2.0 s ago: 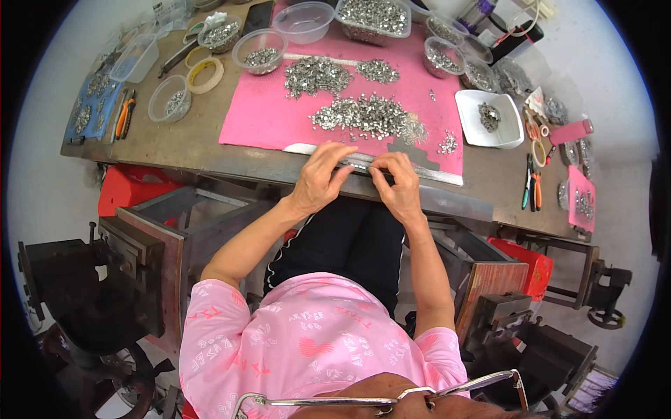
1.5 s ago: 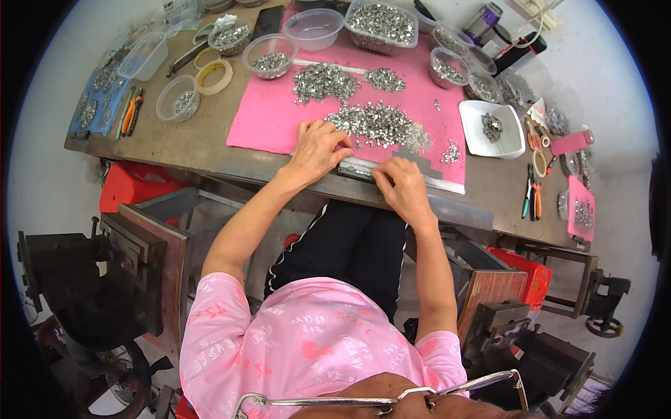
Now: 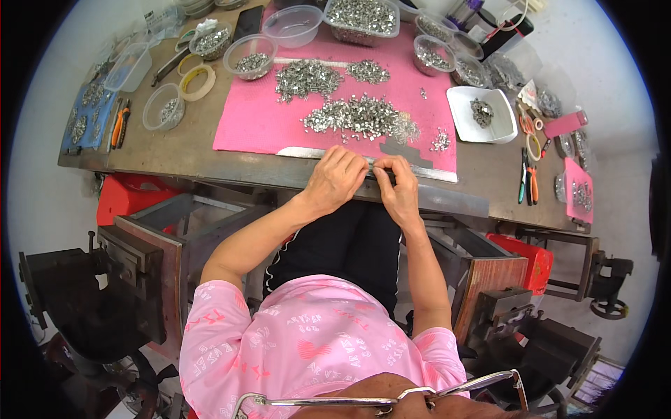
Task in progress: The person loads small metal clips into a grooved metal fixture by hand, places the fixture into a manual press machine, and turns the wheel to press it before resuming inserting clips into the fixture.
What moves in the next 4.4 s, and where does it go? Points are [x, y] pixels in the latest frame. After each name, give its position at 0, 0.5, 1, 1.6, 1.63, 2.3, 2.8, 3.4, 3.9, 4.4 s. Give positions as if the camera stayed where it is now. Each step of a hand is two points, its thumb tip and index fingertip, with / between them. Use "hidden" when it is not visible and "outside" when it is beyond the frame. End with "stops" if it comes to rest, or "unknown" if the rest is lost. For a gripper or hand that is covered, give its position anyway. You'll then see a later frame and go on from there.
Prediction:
grooved metal fixture: [368, 171] [350, 168] [353, 169] [353, 169] [353, 169] [357, 171] [370, 174] [378, 176] [374, 176] [367, 168]
left hand: [362, 172]/[362, 167] [345, 139]/[337, 132] [336, 137]/[331, 134] [352, 140]/[346, 136] [352, 140]/[347, 137] [352, 139]/[351, 137] [369, 170]/[368, 165] [370, 170]/[370, 165] [364, 176]/[368, 163] [333, 171]/[329, 150]
right hand: [376, 170]/[380, 167] [371, 172]/[373, 168] [353, 140]/[353, 134] [372, 152]/[374, 149] [372, 152]/[374, 148] [380, 171]/[384, 168] [384, 172]/[386, 169] [418, 173]/[415, 172] outside [390, 191]/[402, 164]

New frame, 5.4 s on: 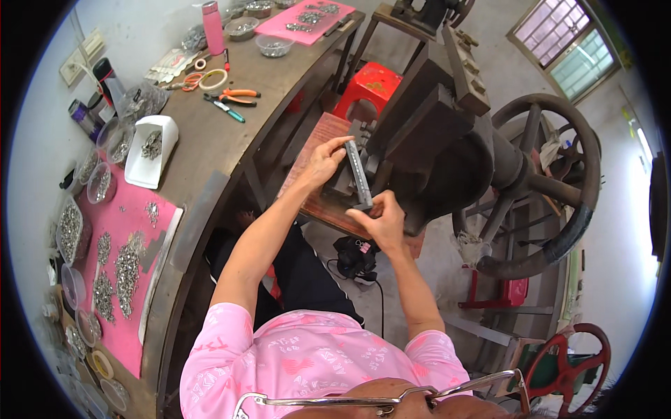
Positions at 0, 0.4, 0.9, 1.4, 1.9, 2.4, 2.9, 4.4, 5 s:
grooved metal fixture: [358, 174] [358, 175] [362, 174] [366, 172] [370, 170] [369, 163] [373, 165] [170, 272] [169, 283]
large dark press handwheel: [529, 185] [529, 185] [530, 188] [531, 189] [529, 187] [528, 185] [530, 188] [494, 206] [494, 206]
left hand: [345, 152]/[351, 138] [354, 160]/[357, 144] [364, 217]/[357, 162] unknown
right hand: [350, 210]/[375, 204] [425, 235]/[446, 227] [537, 242]/[545, 239] [591, 187]/[585, 193] [586, 173]/[585, 178] [584, 203]/[600, 194] [608, 167]/[613, 156] [182, 267]/[165, 247] [180, 267]/[167, 249]

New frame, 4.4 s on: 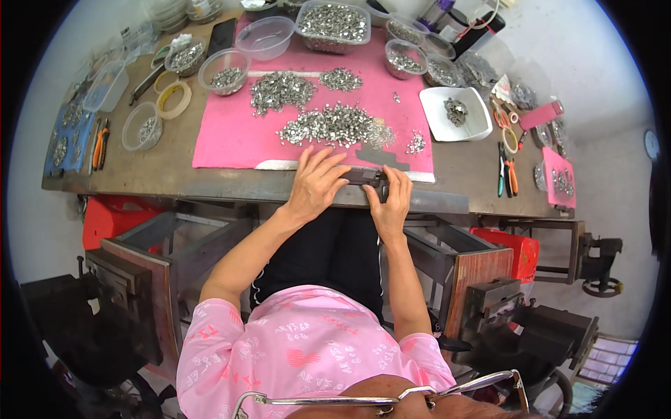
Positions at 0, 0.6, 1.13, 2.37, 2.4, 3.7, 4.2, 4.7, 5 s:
grooved metal fixture: [356, 176] [337, 174] [336, 175] [340, 176] [340, 176] [352, 181] stops
left hand: [345, 181]/[346, 168] [285, 186]/[295, 187] [331, 185]/[329, 157] [332, 185]/[329, 156] [331, 185]/[328, 157] [405, 141]/[404, 139] [383, 150]/[383, 146] stops
right hand: [365, 187]/[385, 167] [364, 185]/[383, 169] [370, 177]/[369, 168] [412, 144]/[414, 143] [411, 144]/[412, 143] [420, 169]/[422, 168] [442, 197]/[445, 195] [443, 203]/[444, 200] [441, 196]/[440, 197]

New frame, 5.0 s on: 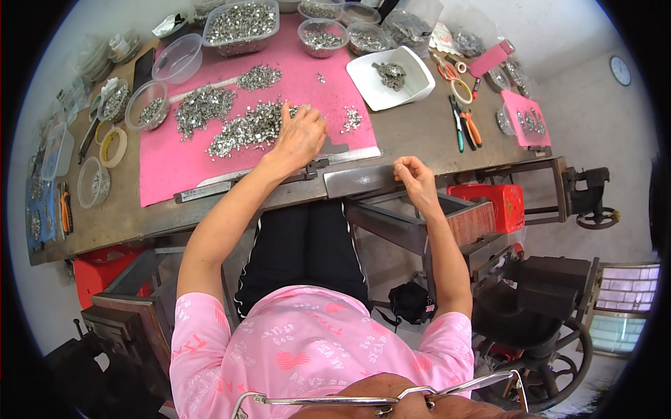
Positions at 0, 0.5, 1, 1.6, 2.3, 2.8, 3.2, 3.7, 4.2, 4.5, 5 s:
left hand: [322, 136]/[321, 132] [298, 141]/[298, 139] [291, 168]/[290, 163] [285, 167]/[291, 161] [294, 173]/[299, 166] [290, 167]/[291, 153] [284, 164]/[288, 154] [275, 163]/[282, 149] [287, 167]/[290, 150] [286, 166]/[289, 149] [278, 163]/[286, 148]
right hand: [394, 167]/[394, 167] [391, 166]/[392, 164] [324, 164]/[326, 161] [304, 170]/[304, 164] [348, 156]/[348, 151] [353, 137]/[348, 131] [348, 132]/[345, 129] [299, 168]/[301, 164] [318, 154]/[320, 151] [348, 130]/[354, 131] [354, 129]/[358, 129]

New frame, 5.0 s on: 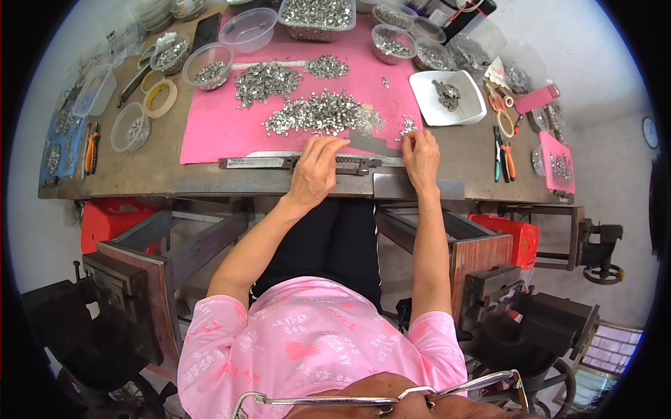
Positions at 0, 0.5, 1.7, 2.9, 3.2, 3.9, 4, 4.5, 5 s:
grooved metal fixture: [342, 166] [346, 165] [330, 164] [316, 164] [316, 165] [314, 165] [314, 165] [314, 165] [320, 164]
left hand: [331, 153]/[344, 140] [334, 152]/[344, 141] [302, 148]/[299, 132] [297, 152]/[295, 147] [307, 163]/[306, 158] [266, 140]/[264, 135] stops
right hand: [405, 138]/[409, 139] [363, 165]/[364, 160] [364, 153]/[364, 151] [318, 146]/[318, 142] [321, 164]/[322, 158] [313, 138]/[312, 135] [312, 139]/[312, 135] [312, 139]/[311, 136] [329, 152]/[330, 149]

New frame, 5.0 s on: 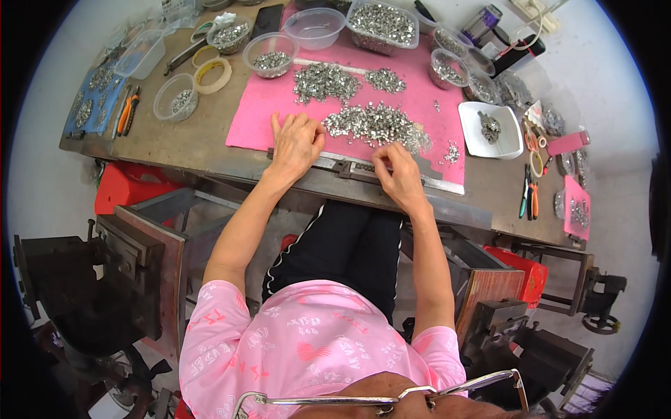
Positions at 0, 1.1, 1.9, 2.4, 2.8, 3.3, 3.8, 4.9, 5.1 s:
left hand: [320, 134]/[319, 133] [351, 165]/[352, 158] [363, 168]/[358, 158] [335, 144]/[331, 140] [347, 142]/[345, 138] [350, 144]/[350, 140] [348, 143]/[348, 139] [334, 141]/[335, 137] [334, 142]/[333, 139]
right hand: [376, 162]/[378, 159] [362, 139]/[365, 138] [380, 174]/[382, 169] [380, 169]/[379, 163] [362, 139]/[358, 136] [361, 140]/[359, 137] [372, 146]/[371, 144] stops

